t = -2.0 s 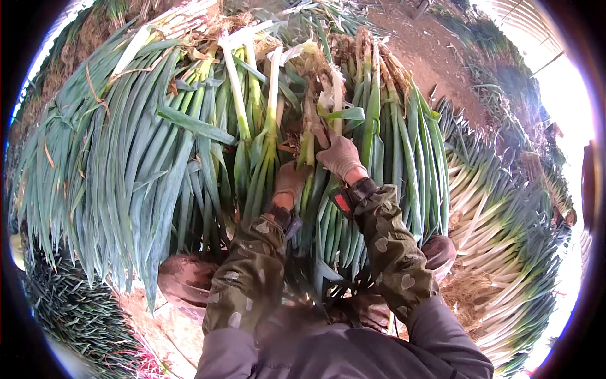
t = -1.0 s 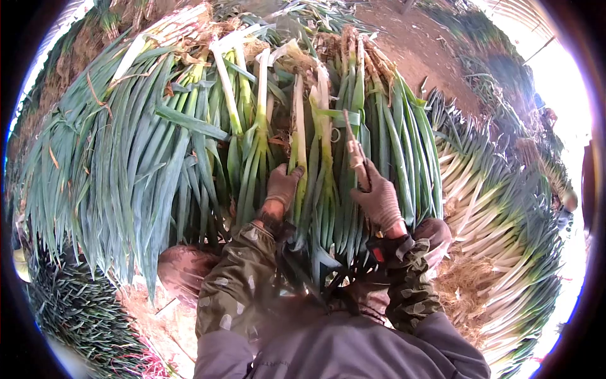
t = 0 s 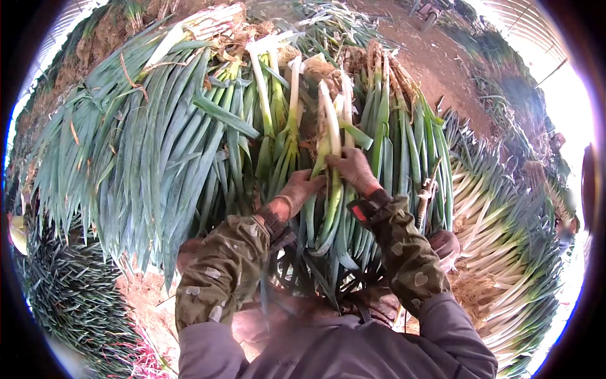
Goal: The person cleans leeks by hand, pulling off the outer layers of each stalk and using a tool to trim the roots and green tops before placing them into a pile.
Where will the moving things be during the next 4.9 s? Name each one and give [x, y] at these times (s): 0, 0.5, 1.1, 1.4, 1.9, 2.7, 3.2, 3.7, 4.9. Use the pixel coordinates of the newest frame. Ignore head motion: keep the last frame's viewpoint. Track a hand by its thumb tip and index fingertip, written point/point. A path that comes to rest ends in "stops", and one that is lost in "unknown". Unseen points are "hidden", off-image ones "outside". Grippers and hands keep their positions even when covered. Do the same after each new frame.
bunch of leeks: [271, 116] [271, 116] [267, 117] [264, 115] [282, 137] [322, 137] [422, 120] hidden [426, 274]
peeled leek layers with long green leaves: hidden hidden hidden hidden hidden hidden hidden outside [262, 131]
left hand: [326, 177]/[327, 178] [295, 123]/[289, 113] [277, 133]/[268, 123] [272, 125]/[256, 113] [285, 151]/[281, 143] [322, 174]/[319, 153] [460, 187]/[433, 146] [554, 212]/[567, 167] [213, 92]/[203, 90]
right hand: [327, 156]/[333, 159] [324, 153]/[325, 157] [297, 112]/[297, 107] [273, 96]/[282, 97] [287, 160]/[284, 161] [343, 156]/[347, 148] [386, 104]/[381, 74] unknown

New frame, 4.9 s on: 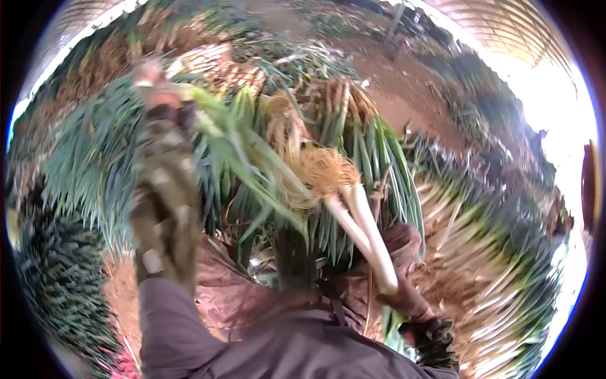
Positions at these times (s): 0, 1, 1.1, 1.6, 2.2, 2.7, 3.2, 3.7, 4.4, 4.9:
bunch of leeks: [371, 242] [382, 202] [378, 207] [353, 222] [353, 228] [356, 212] [323, 185] [350, 195] [366, 201] [385, 215]
left hand: [202, 111]/[195, 109] [366, 160]/[359, 149] [362, 172]/[358, 155] [317, 189]/[323, 179] [273, 145]/[271, 146] [304, 222]/[327, 170] [299, 241]/[296, 238] [346, 262]/[337, 253] [335, 131]/[332, 115] [325, 188]/[332, 197]
right hand: [377, 284]/[379, 251] [387, 243]/[402, 215] [384, 247]/[399, 219] [370, 265]/[383, 232] [373, 269]/[383, 238] [386, 221]/[375, 195] [365, 229]/[365, 201] [338, 235]/[333, 236] [365, 265]/[374, 236] [378, 278]/[393, 242]

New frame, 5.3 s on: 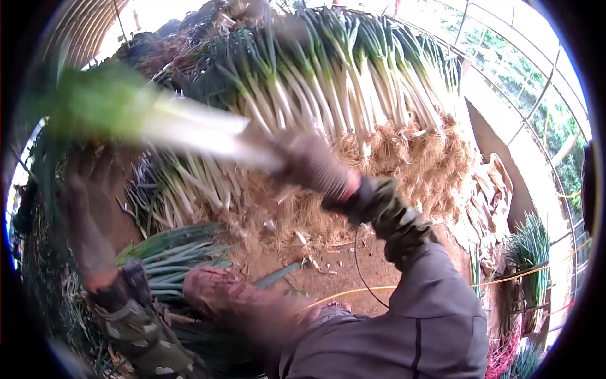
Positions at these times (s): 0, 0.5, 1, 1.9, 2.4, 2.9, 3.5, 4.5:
bunch of leeks: [185, 128] [384, 75] hidden hidden hidden hidden hidden hidden
left hand: [72, 184]/[85, 139] [133, 319]/[128, 321] outside outside outside outside outside outside
right hand: [273, 164]/[257, 135] [383, 106]/[392, 91] [317, 107]/[315, 98] [196, 376]/[189, 368] outside/[154, 374] outside outside outside/[160, 374]

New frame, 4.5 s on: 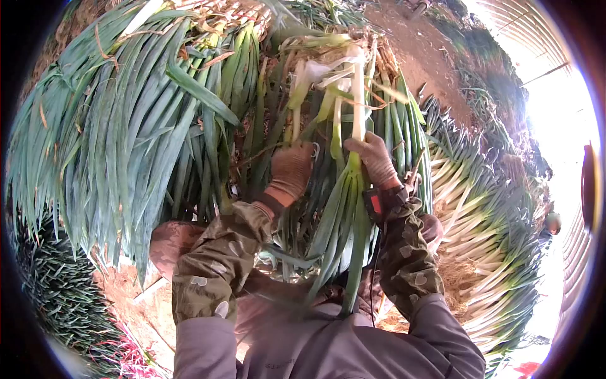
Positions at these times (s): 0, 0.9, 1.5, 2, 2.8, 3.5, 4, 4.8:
bunch of leeks: [348, 147] [344, 119] [338, 134] [343, 109] [378, 80] [384, 204] [397, 223] [371, 224]
pale strips of leek skin: hidden hidden hidden hidden hidden [343, 136] [259, 61] hidden
left hand: [302, 160]/[303, 146] [303, 130]/[291, 100] [332, 156]/[324, 135] [323, 154]/[317, 135] [338, 144]/[319, 135] [348, 104]/[300, 74] [253, 43]/[237, 20] [328, 117]/[330, 96]
right hand: [344, 142]/[347, 143] [353, 114]/[347, 108] [331, 121]/[335, 119] [360, 121]/[376, 117] [401, 92]/[410, 77] [390, 253]/[408, 230] [397, 275]/[401, 249] [379, 288]/[368, 247]

